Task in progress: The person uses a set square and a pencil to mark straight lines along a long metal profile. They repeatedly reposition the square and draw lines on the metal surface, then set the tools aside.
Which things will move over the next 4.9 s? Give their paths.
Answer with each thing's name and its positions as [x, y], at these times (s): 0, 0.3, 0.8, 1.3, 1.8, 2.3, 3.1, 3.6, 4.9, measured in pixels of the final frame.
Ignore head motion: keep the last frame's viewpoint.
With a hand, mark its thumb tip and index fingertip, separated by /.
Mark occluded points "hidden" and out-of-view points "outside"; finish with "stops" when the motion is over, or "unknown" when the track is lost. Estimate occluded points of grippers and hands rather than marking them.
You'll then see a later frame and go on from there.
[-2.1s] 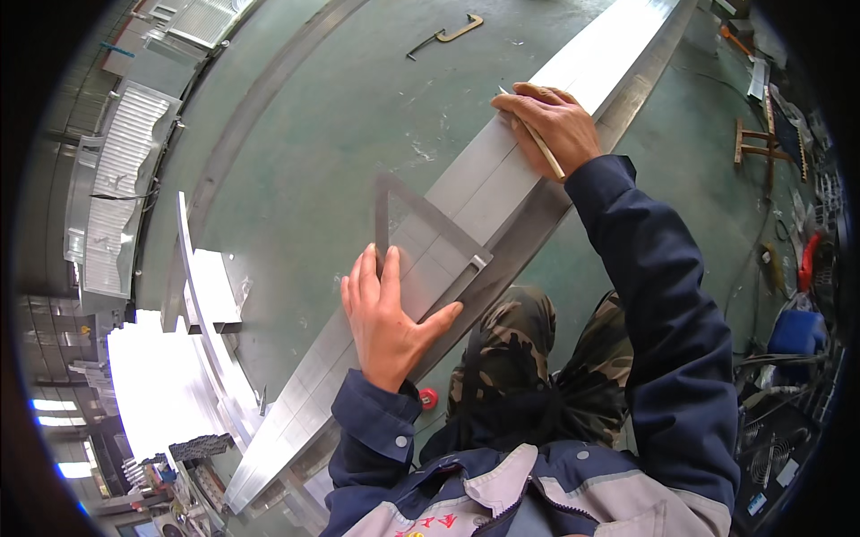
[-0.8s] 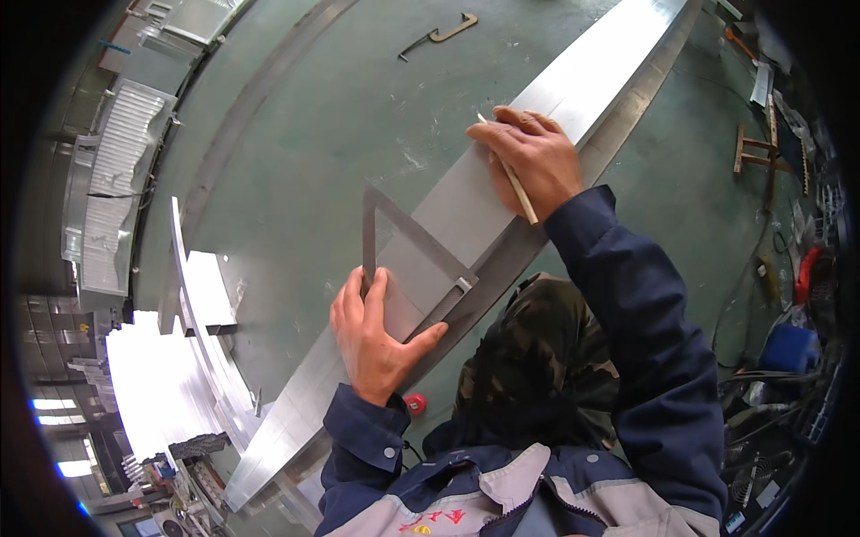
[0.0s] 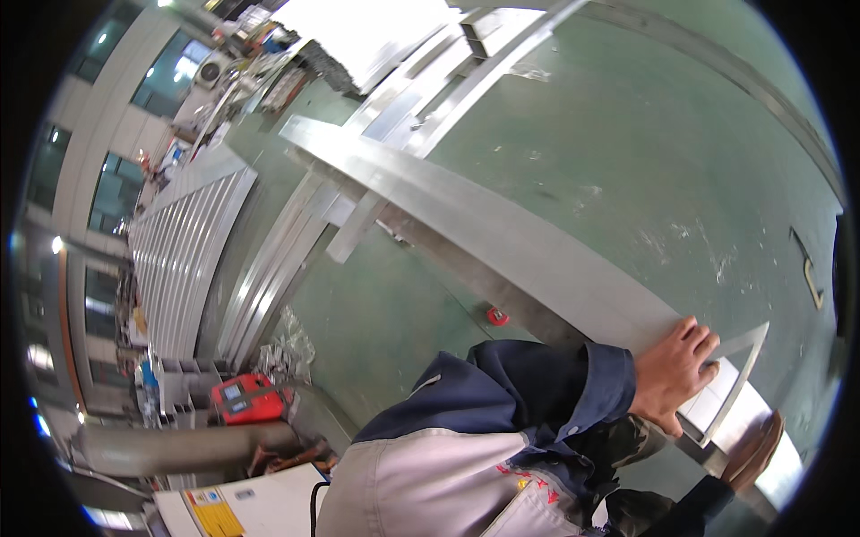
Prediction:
metal triangular set square: [723, 376] [721, 373] [724, 361] [726, 361] [705, 373] [705, 370] [708, 369] [708, 369] [717, 376]
light wooden pencil: [752, 454] [756, 442] [761, 429] [760, 428] [749, 437] [746, 444] [747, 413] [742, 419] [761, 425]
left hand: [674, 431]/[710, 359] [675, 422]/[707, 353] [681, 405]/[713, 340] [685, 407]/[714, 337] [669, 415]/[704, 345] [658, 408]/[701, 351] [662, 406]/[705, 351] [663, 407]/[705, 350] [677, 415]/[722, 352]
right hand: [765, 434]/[780, 416] [769, 418]/[781, 403] [772, 409]/[784, 393] [772, 409]/[784, 391] [762, 413]/[778, 394] [762, 424]/[780, 406] [741, 388]/[746, 385] [737, 391]/[743, 392] [770, 408]/[779, 393]

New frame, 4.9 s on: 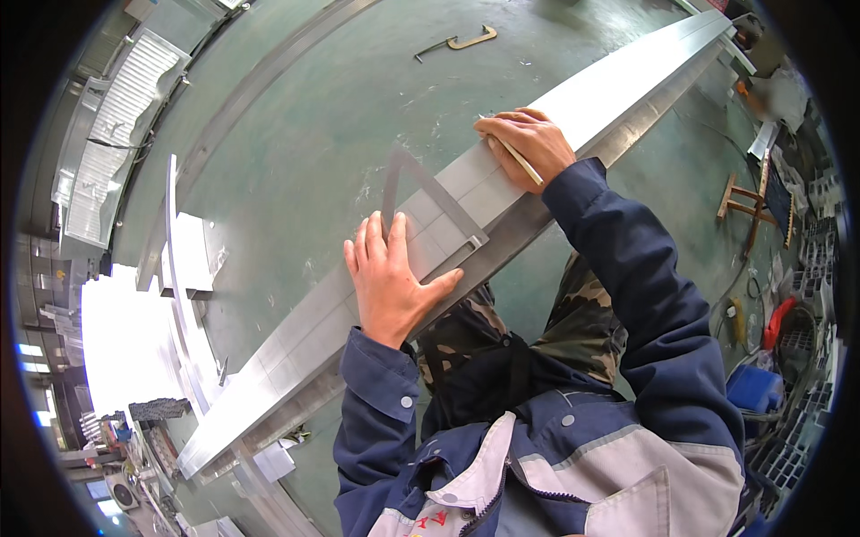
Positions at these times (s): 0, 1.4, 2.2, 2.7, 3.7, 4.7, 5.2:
metal triangular set square: [422, 223] [429, 213] [430, 212] [430, 213] [441, 199] [451, 189] [453, 187]
light wooden pencil: [512, 152] [517, 151] [488, 176] [513, 194] [543, 123] [537, 120] [529, 132]
left hand: [453, 274]/[395, 217] [458, 261]/[403, 210] [464, 260]/[409, 209] [462, 262]/[407, 210] [470, 249]/[416, 192] [483, 237]/[429, 183] [486, 237]/[431, 181]
right hand: [492, 140]/[478, 127] [486, 142]/[469, 127] [463, 176]/[458, 166] [484, 200]/[484, 190] [524, 106]/[513, 97] [526, 105]/[508, 90] [497, 140]/[490, 130]

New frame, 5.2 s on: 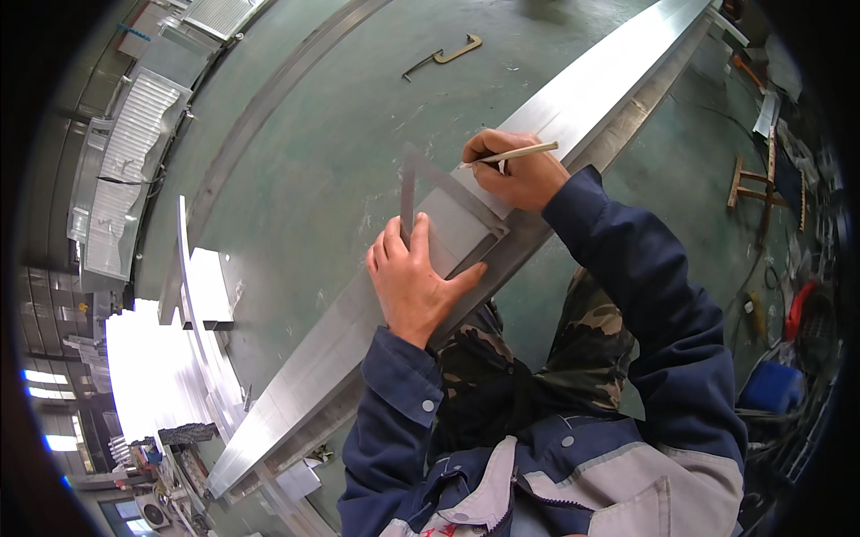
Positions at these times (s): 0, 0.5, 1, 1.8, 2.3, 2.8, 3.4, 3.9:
metal triangular set square: [439, 219] [440, 217] [439, 222] [457, 195] stops
light wooden pencil: [509, 154] [489, 167] [545, 204] [535, 122] [529, 124] stops
left hand: [478, 266]/[418, 216] [478, 265]/[418, 214] [471, 268]/[415, 219] [490, 241]/[432, 191] [486, 238]/[435, 186] [484, 243]/[433, 188] stops
right hand: [476, 167]/[469, 158] [463, 177]/[464, 167] [514, 223]/[514, 213] [520, 110]/[507, 97] stops

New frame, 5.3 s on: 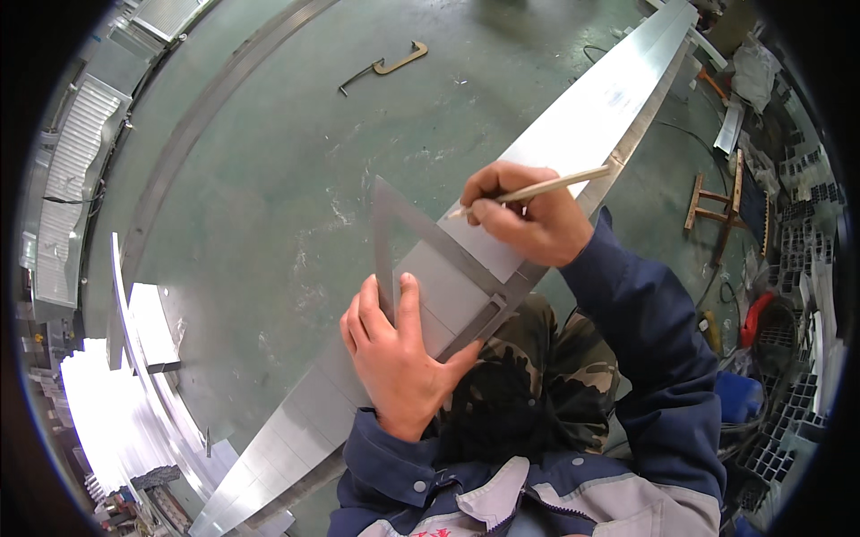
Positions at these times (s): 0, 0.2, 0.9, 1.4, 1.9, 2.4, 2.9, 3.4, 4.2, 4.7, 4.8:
metal triangular set square: [426, 273] [431, 274] [430, 272] [422, 277] [443, 256] [456, 233] [457, 233] [455, 231] stops
light wooden pencil: [531, 191] [521, 205] [528, 223] [577, 269] [546, 163] [541, 164] [539, 165] [537, 164] [544, 164] [521, 168] [519, 172]
left hand: [464, 340]/[408, 278] [473, 342]/[414, 278] [471, 345]/[412, 281] [458, 344]/[403, 281] [475, 317]/[419, 251] [492, 293]/[429, 230] [486, 293]/[429, 229] [485, 294]/[428, 230] [490, 290]/[431, 227] stops
right hand: [483, 209]/[469, 207] [472, 223]/[469, 215] [482, 230]/[476, 228] [537, 271]/[528, 271] [522, 144]/[508, 127] [519, 142]/[508, 127] [520, 141]/[506, 126] [517, 143]/[501, 124] [508, 169]/[496, 162] [487, 177]/[487, 170] [488, 177]/[487, 168]

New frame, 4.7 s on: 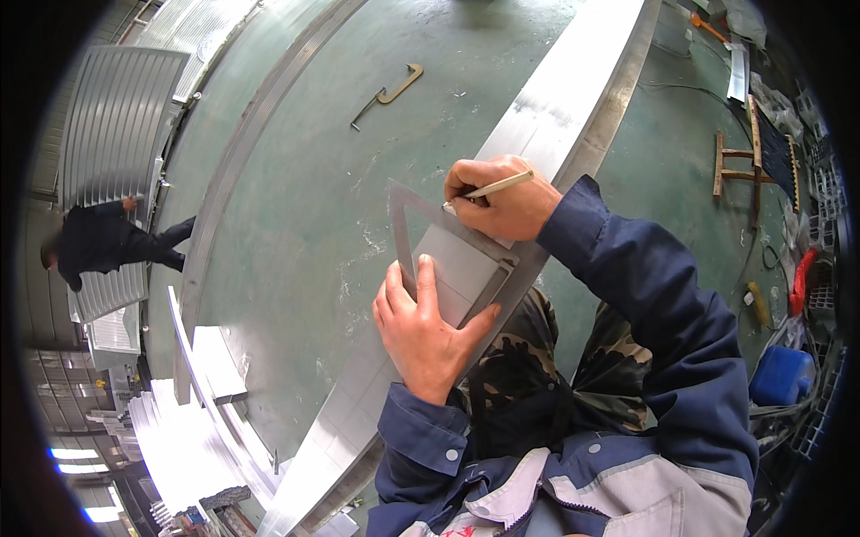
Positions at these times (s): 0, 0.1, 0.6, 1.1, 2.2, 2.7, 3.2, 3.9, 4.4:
metal triangular set square: [446, 254] [446, 253] [447, 252] [443, 253] [472, 209] stops
light wooden pencil: [490, 188] [491, 192] [528, 202] [583, 139] [551, 116] stops
left hand: [491, 306]/[423, 259] [491, 306]/[423, 259] [492, 305]/[422, 257] [489, 305]/[417, 258] [510, 265]/[441, 212] [513, 260]/[443, 210] [507, 262]/[441, 211] [502, 266]/[440, 214] [502, 267]/[439, 214]
right hand: [459, 205]/[459, 198] [461, 204]/[459, 196] [495, 221]/[494, 214] [538, 116]/[521, 105] [530, 99]/[513, 86] stops

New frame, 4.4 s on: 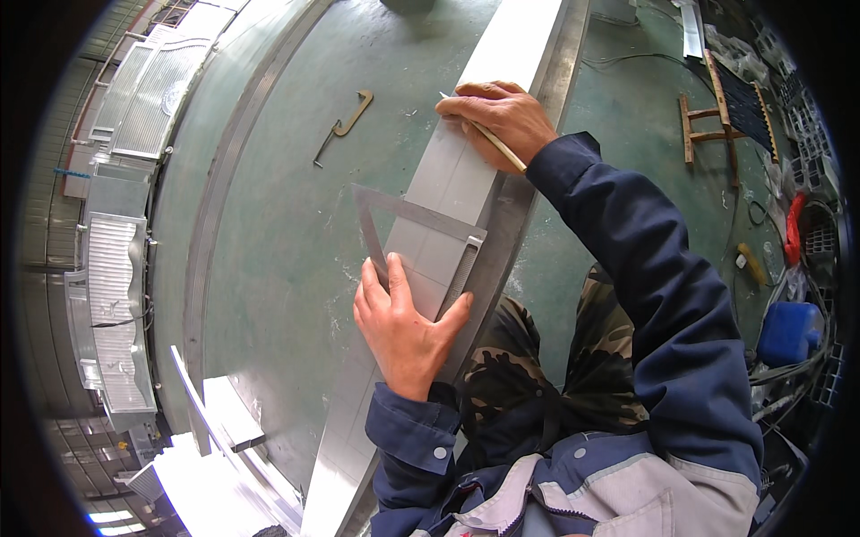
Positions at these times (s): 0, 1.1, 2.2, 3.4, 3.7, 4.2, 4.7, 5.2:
metal triangular set square: [415, 247] [414, 249] [418, 248] [418, 248] [417, 244] [431, 209] [434, 196] [434, 196]
light wooden pencil: [485, 132] [483, 133] [455, 169] [531, 194] [521, 84] [493, 86] stops
left hand: [458, 298]/[388, 259] [456, 300]/[386, 259] [463, 299]/[392, 257] [463, 298]/[391, 256] [461, 296]/[392, 257] [479, 257]/[402, 222] [479, 243]/[404, 209] [477, 243]/[405, 209]
right hand: [461, 123]/[441, 115] [459, 122]/[439, 115] [428, 187]/[421, 183] [498, 223]/[499, 214] [478, 78]/[461, 67] [475, 79]/[457, 71] stops

